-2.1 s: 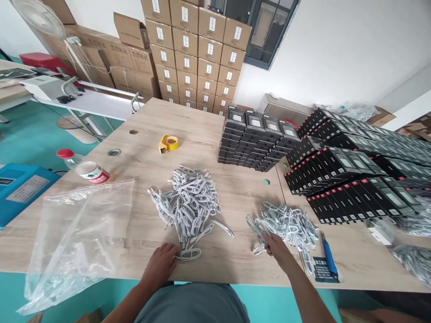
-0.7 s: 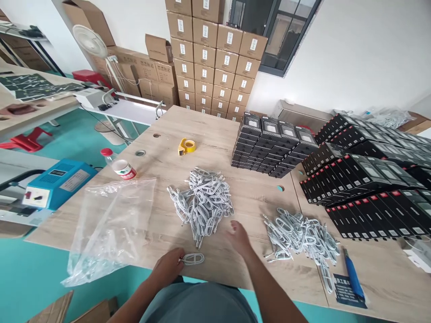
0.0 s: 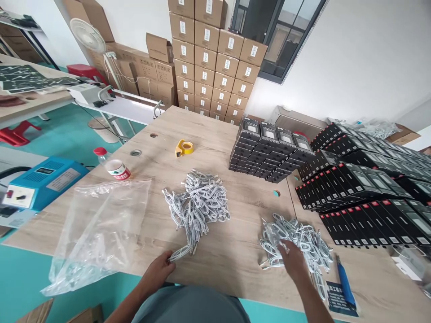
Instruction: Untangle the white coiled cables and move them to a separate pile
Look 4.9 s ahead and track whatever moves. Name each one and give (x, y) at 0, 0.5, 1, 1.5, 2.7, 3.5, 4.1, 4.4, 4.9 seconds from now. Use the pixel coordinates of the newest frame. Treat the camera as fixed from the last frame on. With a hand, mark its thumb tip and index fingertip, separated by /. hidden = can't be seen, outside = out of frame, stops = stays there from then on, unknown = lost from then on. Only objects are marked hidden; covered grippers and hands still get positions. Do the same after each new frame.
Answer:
white coiled cable: hidden (219, 219) (218, 216) (234, 218) (277, 234) hidden hidden hidden hidden
white coiled cable: hidden hidden hidden hidden (228, 219) (240, 231) hidden hidden hidden
white coiled cable: hidden hidden hidden hidden hidden (217, 228) (214, 230) (231, 242) (251, 244)
white coiled cable: hidden hidden hidden hidden hidden hidden (181, 216) (185, 226) hidden
left hand: (171, 263)/(173, 265) (194, 213)/(188, 216) (191, 215)/(187, 217) (189, 214)/(185, 216) (239, 231)/(234, 233) (248, 245)/(240, 251) (182, 220)/(184, 218) (174, 222)/(171, 222) (236, 251)/(237, 240)
right hand: (275, 242)/(274, 239) (220, 222)/(222, 215) (222, 217)/(223, 215) (239, 222)/(238, 217) (273, 230)/(276, 229) (257, 227)/(256, 227) (220, 237)/(218, 236) (236, 244)/(236, 247) (259, 240)/(259, 229)

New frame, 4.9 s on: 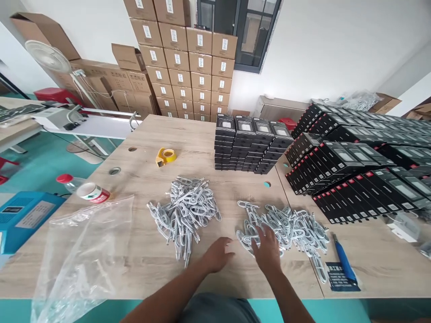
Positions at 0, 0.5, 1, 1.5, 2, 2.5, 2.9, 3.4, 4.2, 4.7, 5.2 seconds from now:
bunch of white coiled cables: hidden hidden (206, 209) (215, 217) (227, 222) (284, 218) hidden hidden hidden hidden hidden
white coiled cable: hidden hidden hidden hidden (216, 233) (213, 234) (192, 245) (233, 227) hidden hidden hidden
white coiled cable: hidden hidden hidden hidden hidden hidden (207, 210) (260, 212) hidden hidden hidden
left hand: (232, 253)/(232, 241) (181, 256)/(195, 245) (197, 203)/(197, 189) (182, 213)/(184, 204) (214, 237)/(213, 238) (210, 240)/(206, 242) (194, 245)/(191, 251) (234, 233)/(230, 236) (147, 230)/(147, 223) stops
right hand: (254, 237)/(254, 225) (255, 224)/(250, 214) (202, 207)/(204, 206) (217, 215)/(213, 214) (226, 225)/(226, 222) (276, 220)/(277, 214) (210, 207)/(208, 208) (255, 211)/(256, 210) (210, 198)/(211, 200) (233, 203)/(238, 194) (214, 189)/(213, 187)

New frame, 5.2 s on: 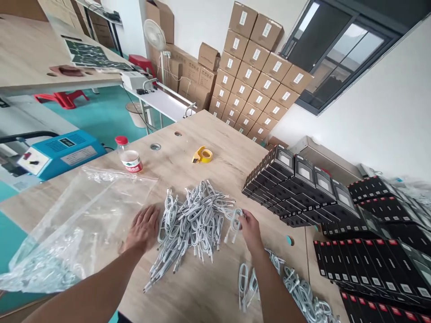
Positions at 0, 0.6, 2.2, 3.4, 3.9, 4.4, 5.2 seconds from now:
bunch of white coiled cables: hidden (217, 222) (265, 265) hidden hidden hidden hidden
white coiled cable: hidden hidden hidden (206, 205) (203, 210) (202, 210) (255, 234)
right hand: (239, 214)/(237, 209) (216, 221)/(218, 216) (270, 263)/(267, 254) (241, 226)/(239, 218) (213, 205)/(216, 208) (214, 211)/(219, 207) (256, 240)/(259, 239)

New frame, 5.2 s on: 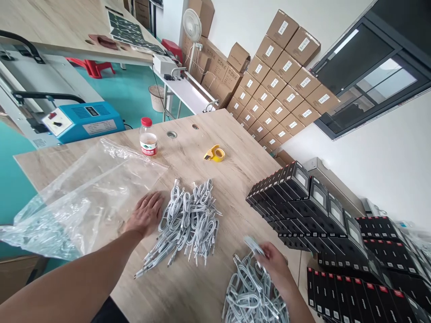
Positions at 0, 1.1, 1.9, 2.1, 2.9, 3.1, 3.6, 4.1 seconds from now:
bunch of white coiled cables: hidden hidden hidden hidden (203, 232) (205, 236) (214, 228) (212, 227)
right hand: (254, 252)/(257, 252) (219, 225)/(217, 219) (209, 227)/(213, 222) unknown

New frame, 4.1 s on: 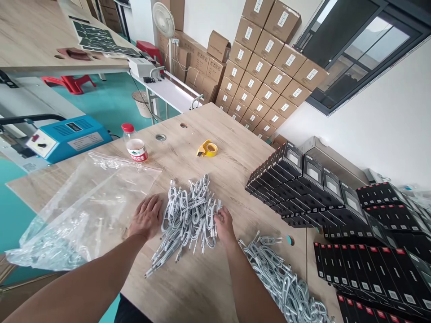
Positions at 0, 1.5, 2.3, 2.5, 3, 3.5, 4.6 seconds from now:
white coiled cable: hidden hidden (208, 234) (204, 238) (210, 241) (198, 245) hidden
right hand: (214, 214)/(213, 213) (225, 222)/(225, 225) (208, 231)/(219, 220) (203, 230)/(205, 225) (263, 263)/(262, 256) (198, 226)/(197, 225) (208, 214)/(217, 202)

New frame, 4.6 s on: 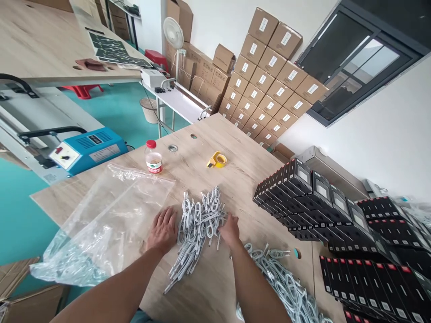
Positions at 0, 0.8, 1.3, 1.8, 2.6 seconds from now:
white coiled cable: (220, 224) (272, 262) hidden hidden hidden
white coiled cable: hidden hidden (213, 220) (260, 260) hidden
white coiled cable: hidden hidden (216, 200) (216, 200) (226, 204)
right hand: (219, 224)/(227, 212) (276, 267)/(270, 257) (222, 226)/(220, 218) (276, 276)/(263, 258) (224, 193)/(224, 198)

